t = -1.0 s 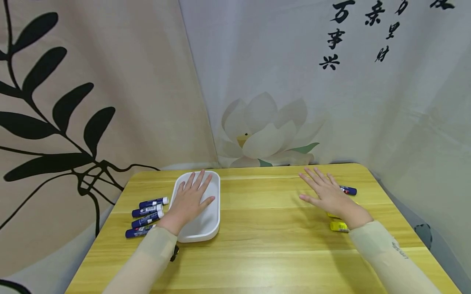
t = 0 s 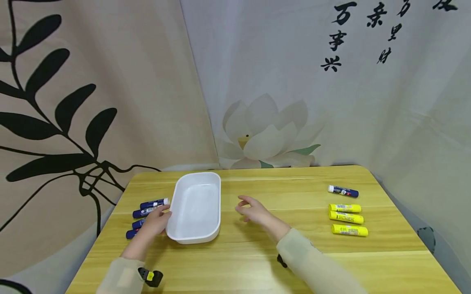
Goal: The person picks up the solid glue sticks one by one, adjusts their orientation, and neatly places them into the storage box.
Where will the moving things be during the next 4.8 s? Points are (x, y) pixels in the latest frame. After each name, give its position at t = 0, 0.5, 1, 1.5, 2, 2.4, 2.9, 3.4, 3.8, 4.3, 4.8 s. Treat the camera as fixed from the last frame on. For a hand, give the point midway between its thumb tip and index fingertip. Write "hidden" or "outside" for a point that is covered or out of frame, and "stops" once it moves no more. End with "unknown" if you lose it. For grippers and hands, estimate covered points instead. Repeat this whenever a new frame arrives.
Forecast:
white plastic storage box: (195, 207) (197, 208) (205, 210) (205, 210) (205, 210) (217, 200) (243, 195) (259, 197) stops
left hand: (166, 209) (168, 211) (175, 205) (171, 230) (175, 233) (177, 209) (202, 190) (218, 190) stops
right hand: (233, 202) (217, 207) (222, 217) (230, 179) (227, 177) (244, 179) (273, 186) (289, 192) (287, 192) (288, 191) (323, 218)

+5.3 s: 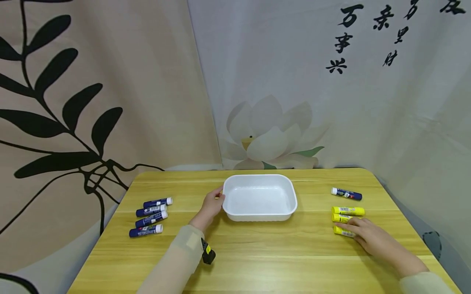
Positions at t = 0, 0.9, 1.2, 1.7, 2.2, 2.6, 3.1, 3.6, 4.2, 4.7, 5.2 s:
yellow glue stick: (351, 234) (311, 203) (298, 196) (265, 195) (238, 200) (233, 202) (231, 199) stops
yellow glue stick: (347, 219) (347, 219) (347, 219) (347, 219) (347, 219) (347, 219) (347, 219) (347, 219) (350, 220) (347, 218) (324, 202)
right hand: (339, 230) (304, 196) (294, 188) (261, 187) (233, 194) (227, 197) (237, 188) (296, 201) (338, 218) (337, 216) (319, 202)

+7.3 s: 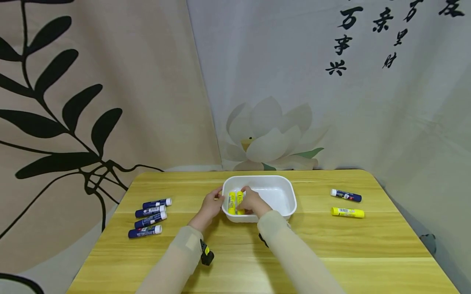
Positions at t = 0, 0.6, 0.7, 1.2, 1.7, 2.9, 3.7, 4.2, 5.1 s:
yellow glue stick: (348, 212) (348, 212) (348, 212) (348, 212) (348, 212) (339, 203) (312, 195) (286, 191) (255, 202)
right hand: (234, 200) (237, 194) (240, 194) (266, 193) (316, 200) (329, 199) (304, 186) (281, 181) (247, 194)

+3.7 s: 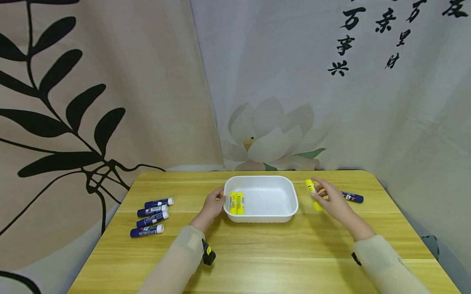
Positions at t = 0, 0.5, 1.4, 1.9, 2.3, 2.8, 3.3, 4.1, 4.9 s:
yellow glue stick: (314, 195) (287, 191) (256, 202) (249, 203) stops
right hand: (306, 186) (283, 181) (248, 194) (242, 197) (241, 197) (248, 192) (282, 189) (330, 190) (336, 193)

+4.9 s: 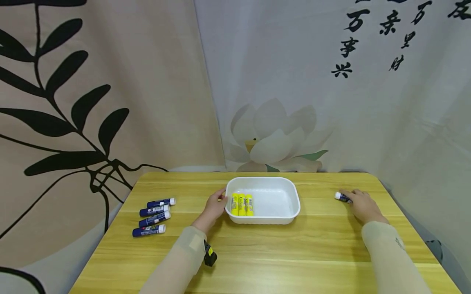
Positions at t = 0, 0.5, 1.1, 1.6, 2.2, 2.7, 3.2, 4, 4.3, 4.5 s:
blue glue stick with white end: (347, 199) (333, 190) (308, 188) (279, 195) (264, 204) (258, 204) stops
left hand: (223, 192) (223, 191) (223, 191) (223, 191) (223, 192) (223, 191) (223, 191) (220, 192) (215, 195) (204, 198)
right hand: (339, 196) (324, 185) (301, 182) (275, 188) (256, 197) (251, 200) (252, 198) (293, 189) (292, 193) (292, 193)

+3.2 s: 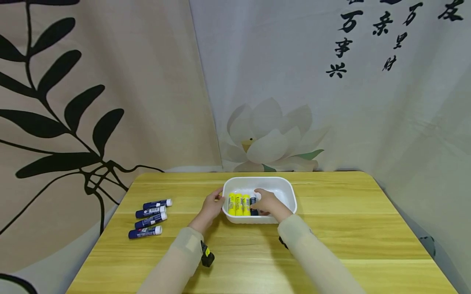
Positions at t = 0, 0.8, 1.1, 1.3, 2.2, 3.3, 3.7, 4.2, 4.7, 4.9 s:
blue glue stick with white end: (145, 232) (145, 232) (145, 232) (145, 232) (150, 232) (177, 218) (195, 206) (222, 191) (246, 193) (253, 196)
left hand: (220, 192) (216, 193) (212, 196) (201, 199) (152, 230) (176, 208) (191, 197) (217, 185) (242, 185) (249, 187)
right hand: (249, 198) (290, 188) (288, 192) stops

